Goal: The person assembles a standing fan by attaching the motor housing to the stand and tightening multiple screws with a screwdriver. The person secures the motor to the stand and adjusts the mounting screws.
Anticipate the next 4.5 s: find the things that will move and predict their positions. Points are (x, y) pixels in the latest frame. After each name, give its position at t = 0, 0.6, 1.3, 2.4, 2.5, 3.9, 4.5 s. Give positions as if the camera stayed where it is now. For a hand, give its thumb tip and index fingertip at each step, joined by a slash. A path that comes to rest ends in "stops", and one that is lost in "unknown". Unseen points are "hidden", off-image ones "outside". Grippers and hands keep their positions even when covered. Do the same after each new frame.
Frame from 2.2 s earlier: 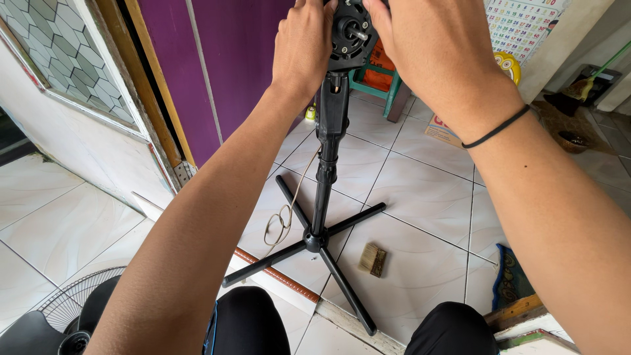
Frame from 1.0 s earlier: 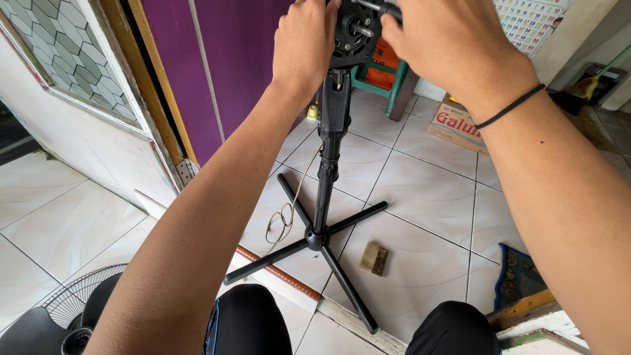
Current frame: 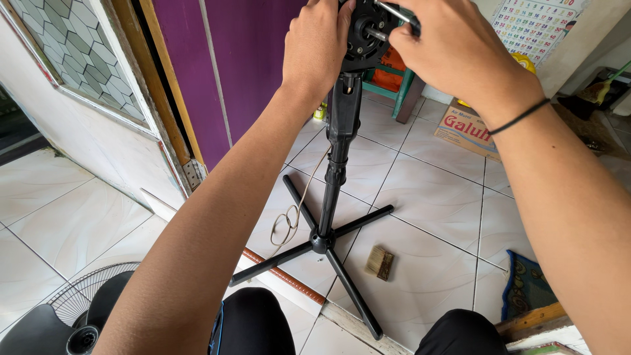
black-handled screwdriver: (411, 22) (416, 33) (419, 35) (402, 55) (401, 56) (414, 41) (404, 17)
small silver screw: hidden (377, 7) outside (375, 11) (374, 13) (384, 9) outside
left hand: (350, 6)/(337, 13) (348, 1)/(337, 7) outside (347, 4)/outside (350, 3)/outside (360, 0)/outside (355, 0)/outside
right hand: (403, 29)/outside (402, 35)/(385, 3) (420, 42)/(399, 1) (405, 62)/(384, 14) (404, 64)/(383, 15) (413, 48)/(394, 13) (397, 22)/outside

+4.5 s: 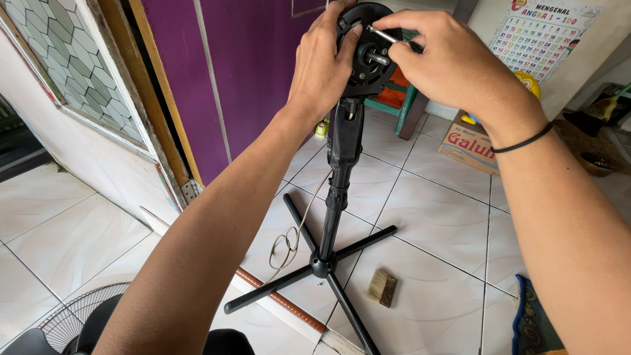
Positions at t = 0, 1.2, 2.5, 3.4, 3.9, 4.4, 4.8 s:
black-handled screwdriver: (406, 45) (410, 43) (409, 36) (414, 32) (401, 38) (405, 44) (408, 46)
left hand: (357, 28)/(354, 7) (358, 29)/(356, 13) (355, 26)/(352, 7) (357, 31)/(352, 6) (357, 32)/(352, 13) (363, 36)/(356, 27) (362, 32)/(354, 29)
right hand: (399, 51)/(382, 28) (395, 56)/(409, 39) (401, 47)/(416, 31) (399, 34)/(418, 30) (396, 44)/(411, 34) (390, 50)/(412, 46) (400, 49)/(418, 43)

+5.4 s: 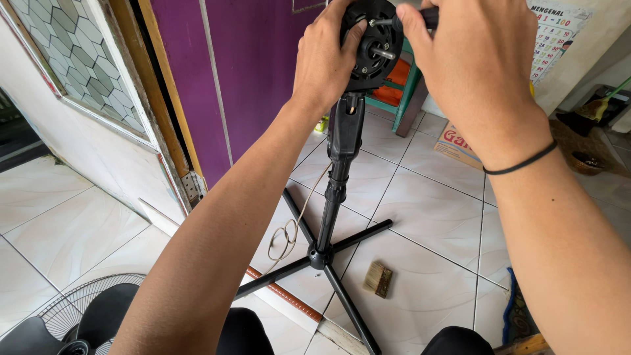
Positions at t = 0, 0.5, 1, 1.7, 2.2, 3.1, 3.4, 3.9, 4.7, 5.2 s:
black-handled screwdriver: (424, 18) (429, 22) (417, 25) (420, 28) (408, 30) (407, 31) (412, 31) (408, 35) stops
left hand: (362, 24)/(359, 2) (363, 24)/(359, 6) (361, 24)/(358, 5) (360, 23)/outside (359, 22)/(355, 5) (359, 20)/(351, 7) (360, 20)/(352, 8) (358, 23)/(352, 8) (359, 23)/(351, 17) (358, 26)/(350, 15)
right hand: (406, 18)/(424, 16) (417, 17)/(427, 13) (411, 33)/(431, 20) (406, 38)/(433, 36) (402, 40)/(426, 30) (404, 42)/(420, 26) (393, 33)/(417, 30) (398, 42)/(424, 41) (400, 39)/(414, 28) (399, 38)/(417, 31)

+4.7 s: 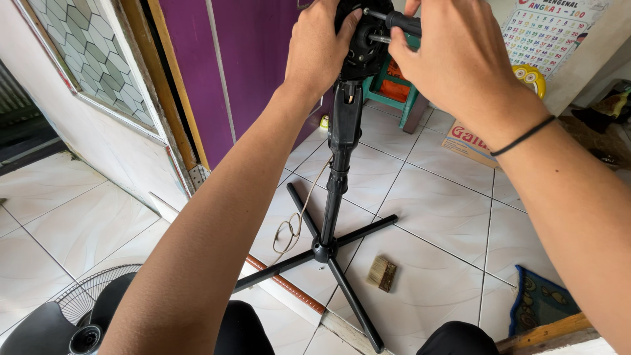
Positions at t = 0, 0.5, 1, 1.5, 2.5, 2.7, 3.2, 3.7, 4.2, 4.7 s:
black-handled screwdriver: (402, 22) (402, 22) (407, 22) (407, 20) (397, 21) (376, 13) (408, 18) (384, 13) (406, 18) (403, 22)
left hand: (357, 13)/(349, 7) (355, 15)/(347, 4) (354, 13)/(349, 0) (354, 14)/outside (354, 12)/outside (353, 13)/outside (353, 14)/(348, 4) (351, 32)/outside stops
right hand: (395, 26)/(409, 14) (394, 26)/(413, 18) (394, 24)/(411, 20) (389, 25)/(412, 18) (396, 29)/(394, 14) (396, 33)/(393, 20) (393, 23)/(393, 12) (395, 30)/(394, 18) (393, 19)/(390, 9) (394, 27)/(392, 21)

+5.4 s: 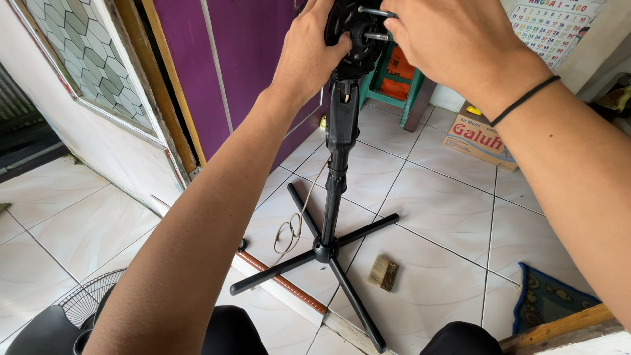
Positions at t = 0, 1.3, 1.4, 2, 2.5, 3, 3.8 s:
black-handled screwdriver: (392, 15) (426, 33) (435, 34) (405, 24) (394, 38) (400, 89) (317, 222)
left hand: (345, 36)/(343, 2) (339, 65)/(306, 26) (346, 63)/(300, 27) (337, 56)/(311, 21) (332, 60)/(318, 7) (321, 103)/(301, 55) (262, 208)/(251, 186)
right hand: (388, 27)/(392, 16) (415, 40)/(420, 38) (424, 39)/(430, 38) (379, 23)/(392, 11) (372, 36)/(380, 8) (393, 90)/(392, 71) (311, 218)/(311, 225)

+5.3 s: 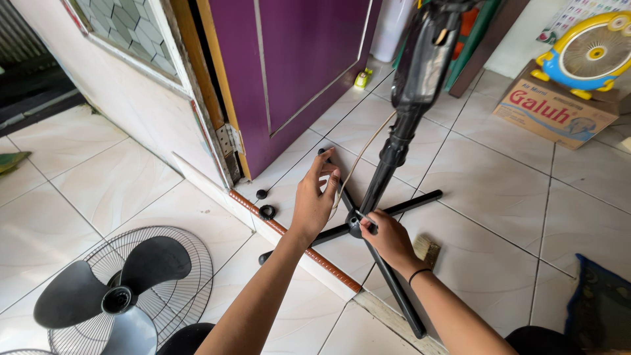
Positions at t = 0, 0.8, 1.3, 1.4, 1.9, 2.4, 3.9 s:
black-handled screwdriver: (371, 226) (499, 122) (481, 121) (482, 122) (492, 142) (484, 143) (484, 145)
small silver screw: hidden (459, 99) (415, 87) (425, 86) (429, 85) (425, 94) (434, 97)
left hand: (340, 169)/(334, 150) (457, 100)/(465, 95) (432, 85)/(436, 92) (422, 76)/(429, 91) (425, 69)/(435, 97) (426, 74)/(430, 102) (438, 77)/(434, 106)
right hand: (361, 227)/(366, 224) (467, 104)/(457, 107) (469, 120)/(458, 81) (469, 129)/(466, 66) (461, 137)/(446, 83) (457, 137)/(442, 87) (461, 140)/(444, 92)

